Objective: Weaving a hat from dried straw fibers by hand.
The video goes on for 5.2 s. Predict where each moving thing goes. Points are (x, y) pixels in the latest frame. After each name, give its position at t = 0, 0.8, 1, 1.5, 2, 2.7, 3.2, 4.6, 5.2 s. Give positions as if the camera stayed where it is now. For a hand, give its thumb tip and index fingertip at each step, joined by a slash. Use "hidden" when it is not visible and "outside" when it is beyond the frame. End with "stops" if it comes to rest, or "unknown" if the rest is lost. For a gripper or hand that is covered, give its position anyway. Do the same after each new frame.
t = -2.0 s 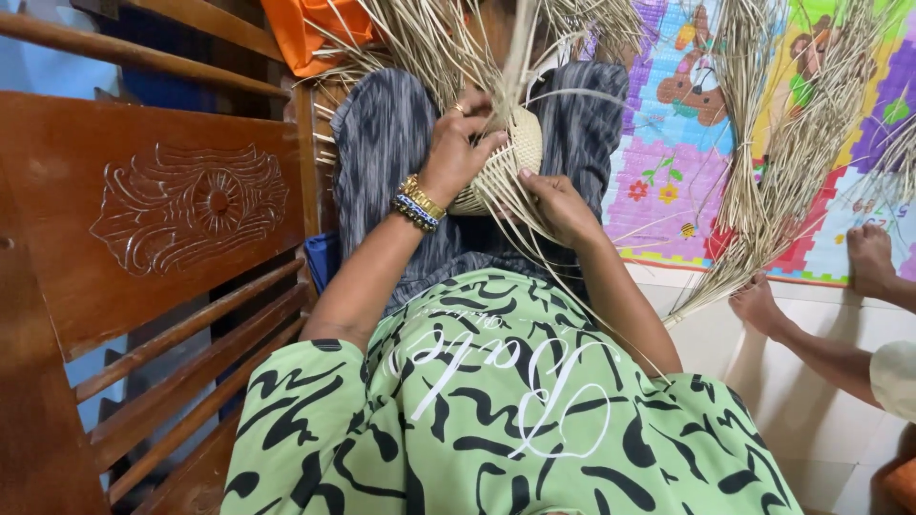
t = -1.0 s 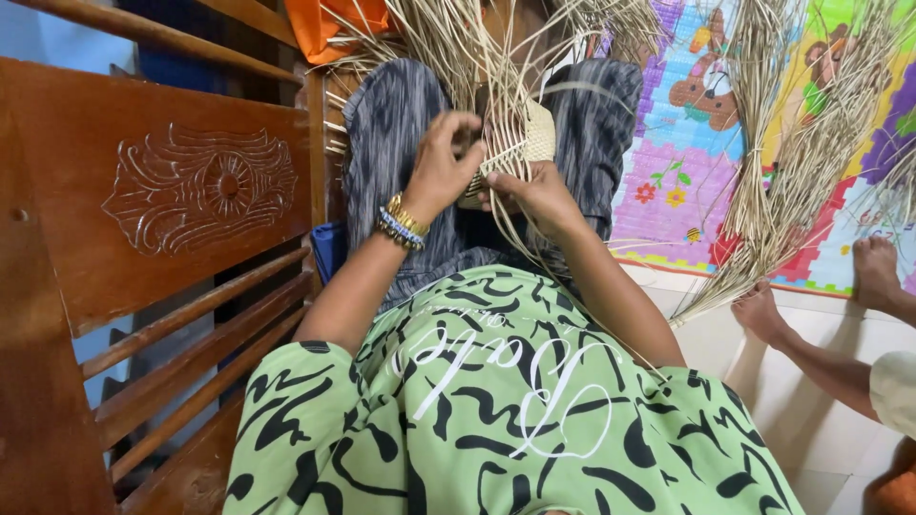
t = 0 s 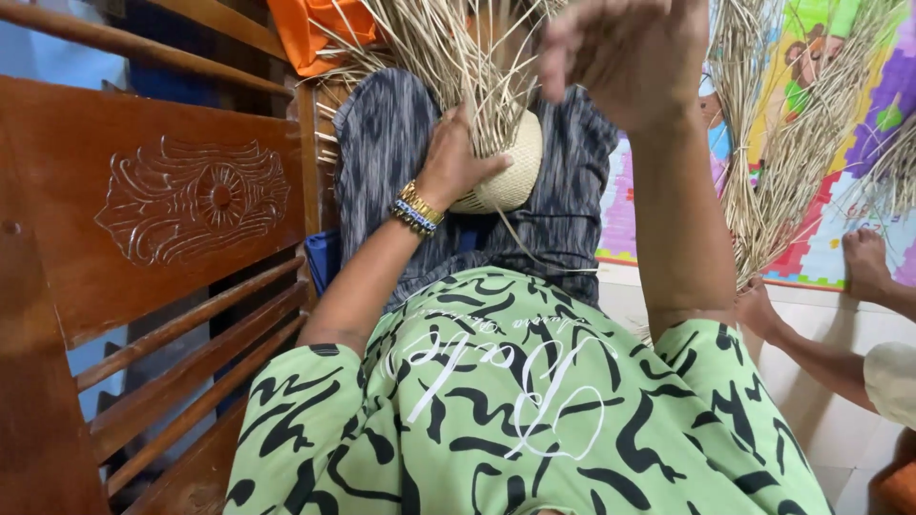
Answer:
partly woven straw hat: (504, 162) (498, 167) (501, 169) (501, 164) (503, 160) (490, 150) (488, 151) (498, 152) (499, 159)
left hand: (502, 161)/(467, 112) (502, 155)/(484, 126) (506, 151)/(491, 132) (512, 141)/(498, 122) (543, 171)/(548, 29) (470, 165)/(471, 152) (471, 162)/(476, 150) (485, 165)/(489, 147) (496, 152)/(496, 142)
right hand: (633, 7)/(546, 35) (507, 148)/(513, 137) (511, 124)/(516, 118) (524, 149)/(524, 143) (490, 136)/(481, 82) (485, 167)/(481, 162) (490, 167)/(485, 153) (499, 149)/(498, 141) (502, 143)/(505, 119)

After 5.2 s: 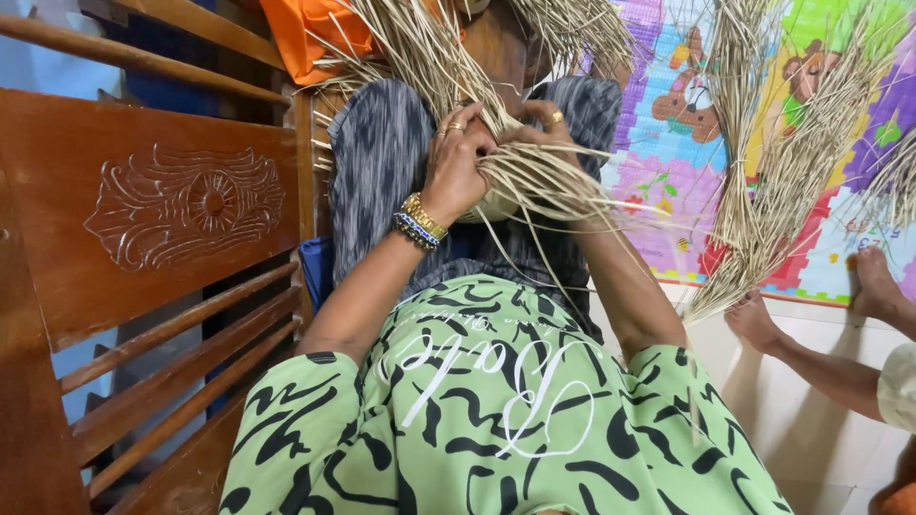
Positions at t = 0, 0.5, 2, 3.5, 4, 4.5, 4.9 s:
left hand: (495, 164)/(495, 155) (493, 171)/(494, 156) (495, 108)/(492, 110) (532, 254)/(538, 230) (533, 258)/(542, 238) (499, 140)/(499, 146) (481, 168)/(469, 177)
right hand: (501, 156)/(504, 133) (502, 148)/(500, 137) (539, 206)/(538, 205) (515, 168)/(504, 153) (514, 154)/(520, 151) (506, 144)/(505, 148) (478, 184)/(486, 164)

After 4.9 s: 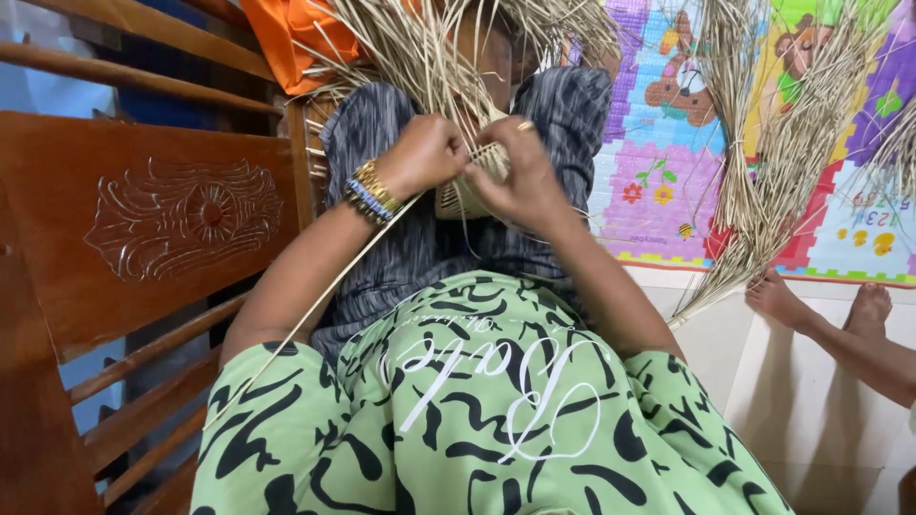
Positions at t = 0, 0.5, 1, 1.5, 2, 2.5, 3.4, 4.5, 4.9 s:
partly woven straw hat: (478, 169) (472, 161) (476, 159) (474, 161) (484, 146) (483, 153) (483, 149) (487, 166) (484, 169)
left hand: (468, 159)/(456, 169) (443, 172)/(444, 170) (444, 169)/(448, 162) (442, 168)/(448, 162) (416, 163)/(413, 163) (328, 128)/(310, 123) (325, 180)/(324, 190) (473, 118)/(462, 135) (482, 133)/(471, 132)
right hand: (462, 173)/(470, 152) (474, 173)/(492, 141) (452, 165)/(454, 157) (457, 156)/(452, 164) (426, 195)/(440, 172) (418, 202)/(436, 166) (423, 200)/(433, 168) (567, 276)/(562, 261) (589, 228)/(581, 187)

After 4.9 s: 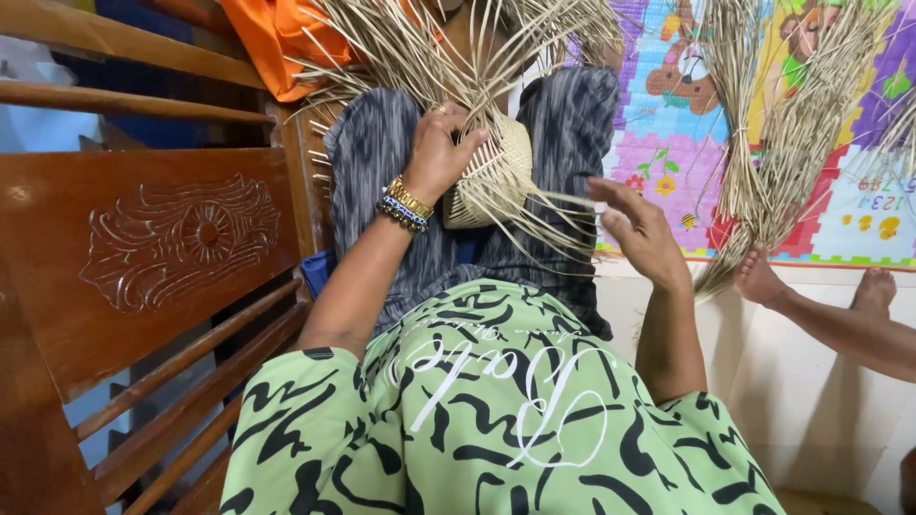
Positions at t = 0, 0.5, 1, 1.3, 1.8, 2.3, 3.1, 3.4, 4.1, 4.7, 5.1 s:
left hand: (487, 136)/(475, 135) (486, 130)/(473, 118) (463, 177)/(450, 148) (468, 181)/(456, 150) (486, 172)/(451, 115) (497, 161)/(449, 108) (493, 163)/(482, 139) (489, 165)/(493, 134) (457, 168)/(460, 164) (467, 175)/(469, 161) (465, 171)/(468, 158)
right hand: (598, 229)/(588, 188) (537, 166)/(531, 184) (474, 192)/(485, 199) (480, 134)/(475, 140) (528, 144)/(524, 131) (487, 132)/(487, 125) (517, 140)/(511, 135) (499, 157)/(489, 132) (461, 160)/(468, 149) (472, 177)/(471, 160) (476, 169)/(476, 160)

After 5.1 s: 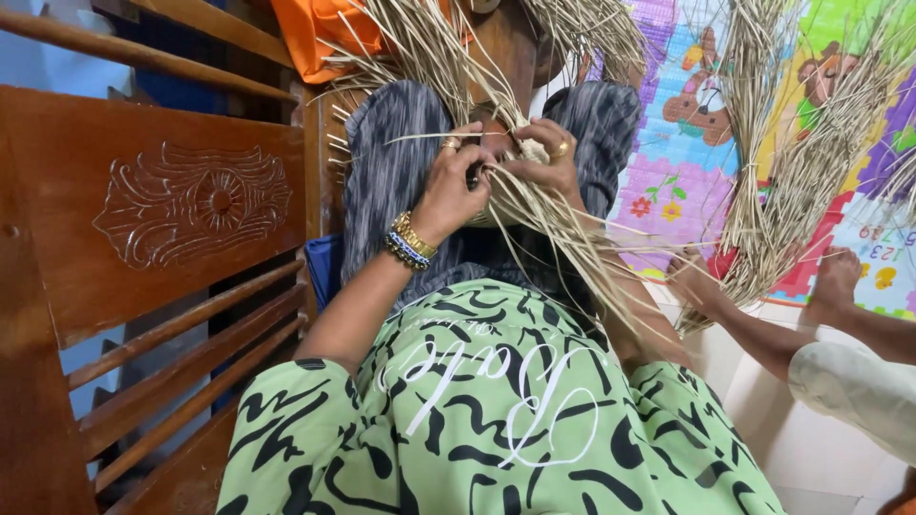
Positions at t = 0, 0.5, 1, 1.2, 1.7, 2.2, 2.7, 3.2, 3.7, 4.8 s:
left hand: (486, 178)/(491, 166) (491, 176)/(495, 163) (502, 174)/(496, 160) (500, 171)/(498, 165) (500, 168)/(499, 160) (513, 166)/(507, 157) (513, 162)/(510, 155) (514, 153)/(510, 150) (520, 123)/(501, 128) (485, 160)/(459, 150)
right hand: (497, 177)/(498, 168) (504, 169)/(499, 160) (502, 156)/(505, 141) (505, 171)/(509, 155) (515, 167)/(519, 158) (524, 161)/(527, 170) (534, 162)/(526, 158) (542, 167)/(543, 165) (554, 211)/(547, 206) (883, 183)/(905, 147)

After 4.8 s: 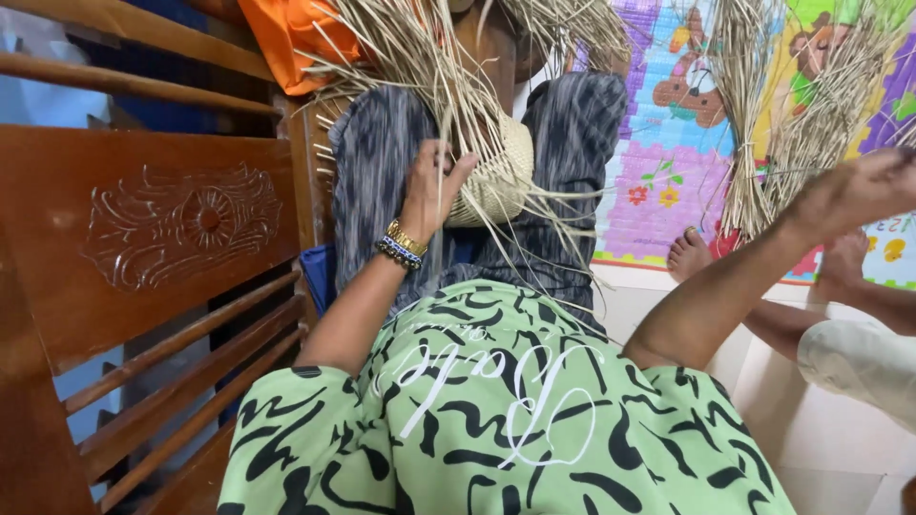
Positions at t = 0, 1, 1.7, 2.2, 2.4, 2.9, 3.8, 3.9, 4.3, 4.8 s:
left hand: (474, 157)/(448, 148) (496, 135)/(496, 141) (457, 182)/(458, 183) (456, 179)/(462, 176) (456, 178)/(462, 167) (455, 177)/(460, 176) (383, 103)/(379, 107) (353, 35)/(343, 52) (322, 176)/(325, 200) (330, 177)/(326, 186)
right hand: (879, 157)/(900, 119) (488, 158)/(487, 158) (495, 180)/(511, 152) (492, 179)/(498, 159) (486, 165)/(480, 162) (455, 152)/(461, 147) (437, 190)/(449, 179) (446, 184)/(449, 175) (428, 186)/(448, 180) (475, 227)/(467, 165)

